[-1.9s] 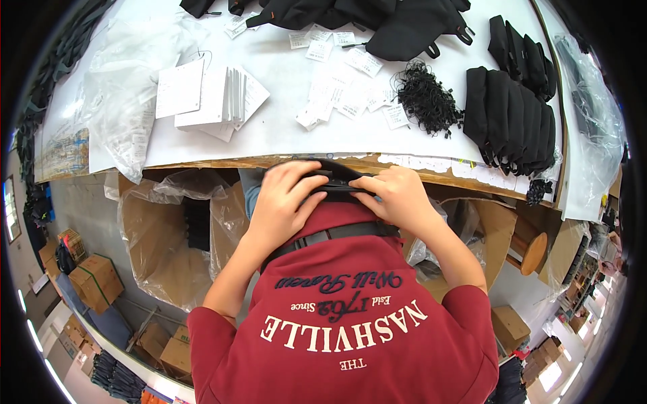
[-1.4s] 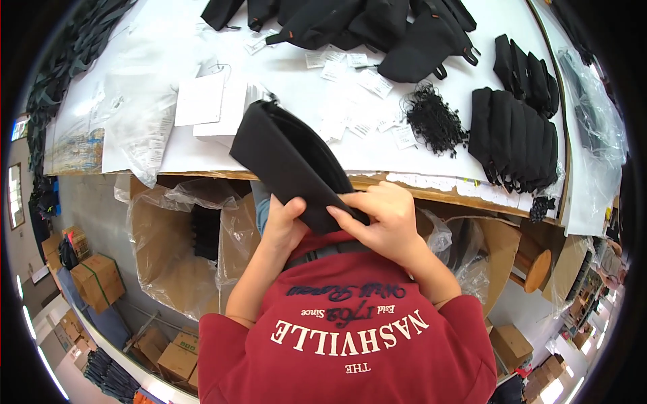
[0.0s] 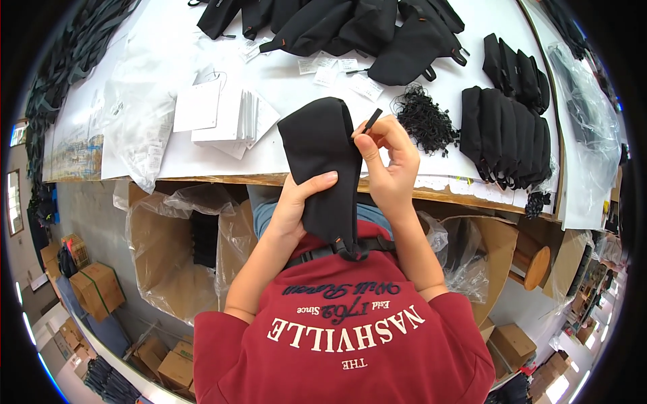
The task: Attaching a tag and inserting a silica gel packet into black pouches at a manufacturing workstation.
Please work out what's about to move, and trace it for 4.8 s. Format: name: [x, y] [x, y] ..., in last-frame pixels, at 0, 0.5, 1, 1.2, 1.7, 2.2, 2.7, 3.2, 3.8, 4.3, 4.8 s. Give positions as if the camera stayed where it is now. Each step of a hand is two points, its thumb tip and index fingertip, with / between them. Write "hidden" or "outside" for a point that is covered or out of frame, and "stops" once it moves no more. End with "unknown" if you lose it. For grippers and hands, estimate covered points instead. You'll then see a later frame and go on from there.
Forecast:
black zippered pouch: [323, 170] [290, 144] [286, 136] [310, 138] [380, 197] [568, 144] [545, 137] [549, 151] [544, 147] [539, 151] [548, 148]
left hand: [335, 178]/[335, 157] [277, 139]/[301, 138] [278, 130]/[296, 125] [282, 134]/[309, 126] [287, 174]/[290, 150] [339, 228]/[350, 214] [340, 220]/[353, 212] [341, 217]/[352, 211] [343, 215]/[353, 210] [342, 218]/[351, 211] [337, 216]/[345, 208]
right hand: [356, 133]/[364, 136] [324, 187]/[332, 184] [341, 177]/[350, 154] [344, 189]/[338, 159] [409, 205]/[411, 185] [548, 164]/[561, 166] [536, 161]/[550, 162] [543, 166]/[550, 176] [542, 142]/[557, 140] [521, 129]/[539, 129] [396, 128]/[397, 125]

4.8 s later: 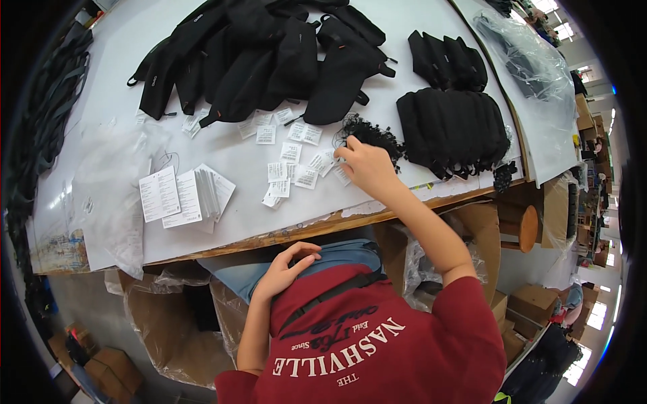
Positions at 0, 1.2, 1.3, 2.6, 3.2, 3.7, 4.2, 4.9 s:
folded printed hang tag: [160, 194] [160, 192] [162, 189] [263, 227] [267, 240] [280, 244] [292, 254] [309, 216]
thin black tag string: hidden [386, 105] [386, 104] [285, 211] [287, 215] [291, 227] [291, 227] [312, 204]
left hand: [313, 259]/[319, 249] [163, 196]/[135, 193] [167, 196]/[139, 192] [282, 231]/[265, 212] [277, 234]/[272, 226] [280, 243]/[278, 235] [287, 239]/[286, 239] [241, 144]/[232, 140]
right hand: [344, 161]/[344, 158] [400, 91]/[408, 90] [399, 91]/[408, 90] [289, 218]/[291, 214] [290, 221]/[291, 207] [295, 228]/[294, 221] [298, 241]/[297, 236] [320, 214]/[316, 216]

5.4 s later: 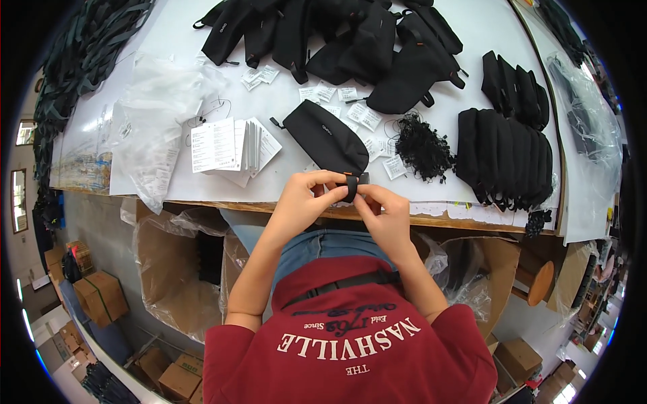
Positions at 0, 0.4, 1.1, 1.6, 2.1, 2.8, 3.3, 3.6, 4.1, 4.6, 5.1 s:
black zippered pouch: [327, 139] [321, 144] [313, 149] [314, 151] [315, 151] [314, 152] [310, 154] [316, 143] [318, 189] [310, 178] [312, 180]
folded printed hang tag: [362, 184] [361, 187] [349, 205] [343, 202] [342, 207] [341, 209] [352, 211] hidden hidden hidden [340, 229]
left hand: [342, 193]/[347, 181] [329, 200]/[330, 193] [320, 201]/[321, 198] [334, 211]/[331, 211] [334, 213]/[329, 215] [335, 220]/[330, 220] [337, 234]/[333, 232] [352, 251]/[349, 248] [316, 188]/[319, 173] [288, 196]/[291, 192] [307, 201]/[304, 179]
right hand: [356, 197]/[356, 192] [346, 205]/[347, 197] [361, 201]/[362, 192] [354, 202]/[349, 193] [350, 208]/[345, 193] [347, 212]/[344, 197] [338, 199]/[334, 188] [325, 180]/[327, 159] [352, 183]/[355, 178] [321, 213]/[324, 190] [346, 198]/[343, 187]

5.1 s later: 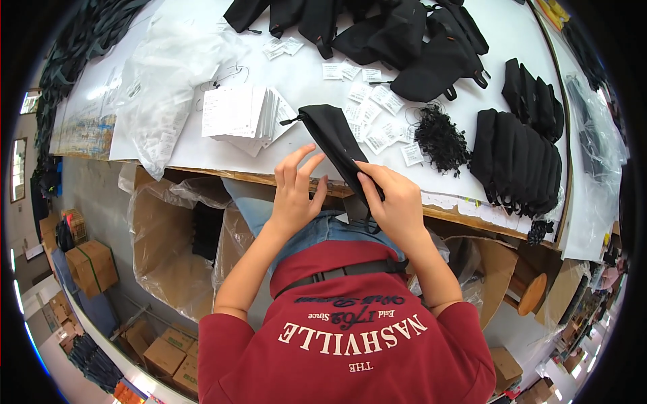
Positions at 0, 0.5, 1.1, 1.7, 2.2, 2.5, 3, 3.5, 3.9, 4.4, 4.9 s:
black zippered pouch: [337, 151] [342, 172] [336, 184] [336, 188] [337, 191] [338, 192] [334, 185] [339, 172] [332, 162] [343, 210] [356, 209]
folded printed hang tag: [354, 209] [364, 225] [364, 227] [366, 228] [365, 228] [364, 228] [364, 226] [387, 212] [404, 201] [474, 158] [436, 121]
thin black tag string: hidden hidden hidden hidden hidden hidden hidden hidden [392, 163] [417, 166] [422, 170]
left hand: [320, 177]/[321, 153] [324, 187]/[334, 173] [322, 196]/[329, 186] [313, 201]/[323, 194] [322, 202]/[330, 192] [323, 203]/[333, 193] [317, 219]/[330, 205] [324, 190]/[339, 175] [323, 181]/[322, 168] [326, 227]/[315, 213] [342, 228]/[335, 215]
right hand: [363, 178]/[361, 166] [373, 180]/[374, 175] [364, 189]/[364, 184] [369, 185]/[367, 180] [371, 189]/[369, 184] [370, 190]/[368, 185] [369, 179]/[363, 170] [375, 220]/[385, 168] [396, 206]/[397, 177] [485, 161]/[460, 144] [425, 126]/[428, 145]

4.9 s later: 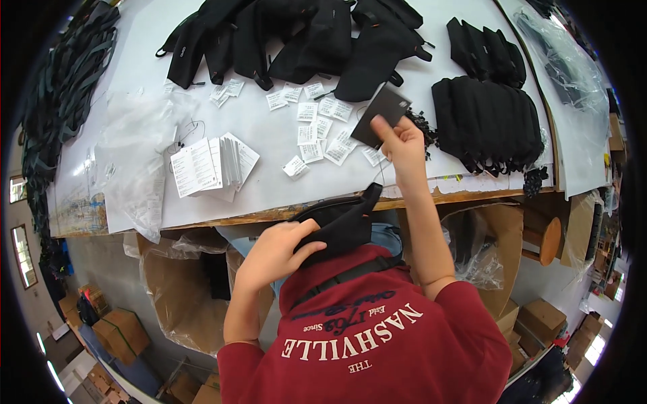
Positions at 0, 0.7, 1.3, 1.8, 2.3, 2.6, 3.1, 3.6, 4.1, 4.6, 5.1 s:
black zippered pouch: [332, 224] [327, 214] [328, 217] [311, 223] [321, 225] [320, 225] [315, 183] [320, 181] [320, 179] [327, 181] [320, 163]
white silica gel packet: [294, 167] [294, 167] [294, 167] [295, 166] [313, 218] [310, 221] hidden hidden hidden hidden hidden
left hand: [323, 246]/[314, 235] [321, 226]/[311, 218] [318, 204]/[305, 205] [298, 173]/[285, 158] [307, 223]/[304, 213] [310, 235]/[303, 220] [310, 204]/[306, 189] [318, 200]/[312, 187] [313, 192]/[308, 164] [315, 181]/[316, 171] [299, 175]/[264, 154]
right hand: [370, 124]/[381, 140] [349, 233]/[349, 220] [349, 226]/[341, 207] [348, 230]/[338, 220] [350, 229]/[341, 221] [353, 230]/[340, 223] [358, 188]/[339, 181] [357, 191]/[343, 184] [355, 185]/[346, 177] [352, 185]/[348, 171] [365, 169]/[368, 162]

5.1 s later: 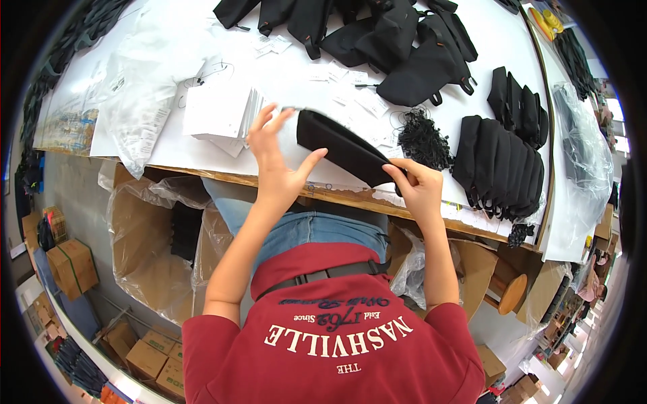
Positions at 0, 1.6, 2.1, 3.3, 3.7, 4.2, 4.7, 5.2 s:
black zippered pouch: [344, 148] [317, 183] [321, 179] [347, 172] [339, 187] [410, 153] [564, 200] [541, 177]
left hand: [323, 151]/[298, 118] [314, 176]/[319, 155] [322, 165]/[331, 158] [305, 176]/[277, 120] [305, 184]/[300, 157] [281, 159]/[289, 118] [301, 162]/[315, 162] [317, 168]/[325, 171]
right hand: [385, 170]/[390, 165] [363, 179]/[351, 157] [353, 180]/[361, 173] [374, 205]/[391, 159] [379, 201]/[384, 176] [448, 179]/[458, 160] [556, 213]/[555, 209] [536, 192]/[539, 190]

